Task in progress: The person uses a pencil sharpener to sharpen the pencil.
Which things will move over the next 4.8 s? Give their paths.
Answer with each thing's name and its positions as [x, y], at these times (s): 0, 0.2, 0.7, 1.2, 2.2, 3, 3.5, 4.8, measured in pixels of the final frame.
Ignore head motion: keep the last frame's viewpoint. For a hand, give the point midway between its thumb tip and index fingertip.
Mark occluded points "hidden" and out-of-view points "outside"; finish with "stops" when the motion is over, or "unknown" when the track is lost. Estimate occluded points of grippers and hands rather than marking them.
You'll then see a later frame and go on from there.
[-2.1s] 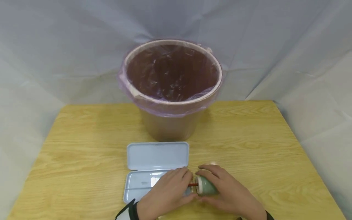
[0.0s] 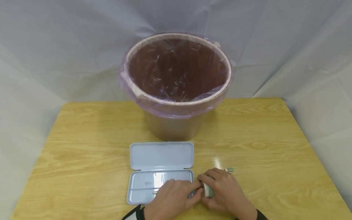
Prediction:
red pencil: [178, 191] [176, 194] [165, 195] [168, 190] [141, 209] [157, 187] [158, 184] [130, 194]
left hand: [194, 189] [192, 190] [175, 184] [173, 172] [167, 180] [162, 179] [162, 180] [143, 186]
right hand: [194, 184] [194, 184] [195, 182] [194, 182] [194, 183] [194, 182] [194, 182] [169, 198]

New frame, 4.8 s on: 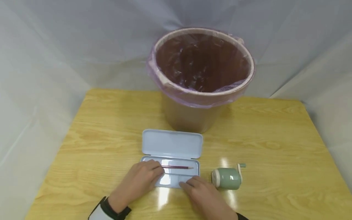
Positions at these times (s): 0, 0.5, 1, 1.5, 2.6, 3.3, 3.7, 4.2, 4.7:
light blue pencil case: [171, 158] [157, 151] [155, 150] stops
green crank pencil sharpener: [227, 178] [227, 178] [227, 178] [225, 178] [225, 183] [222, 182] [217, 161] [217, 156] [215, 157]
left hand: [158, 171] [146, 164] [155, 160] [202, 169] [214, 180] [214, 176] [213, 156] [209, 145] [208, 152]
right hand: [181, 184] [168, 175] [197, 172] [214, 176] [213, 180] [217, 179] [219, 161] [209, 163] [207, 162]

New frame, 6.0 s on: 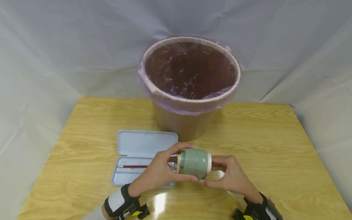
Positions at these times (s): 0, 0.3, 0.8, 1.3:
green crank pencil sharpener: [195, 163] [183, 158] [175, 152] hidden
clear shavings drawer: hidden [204, 167] [218, 153] hidden
left hand: [189, 160] [179, 156] [172, 150] unknown
right hand: [196, 168] [204, 164] [218, 152] unknown

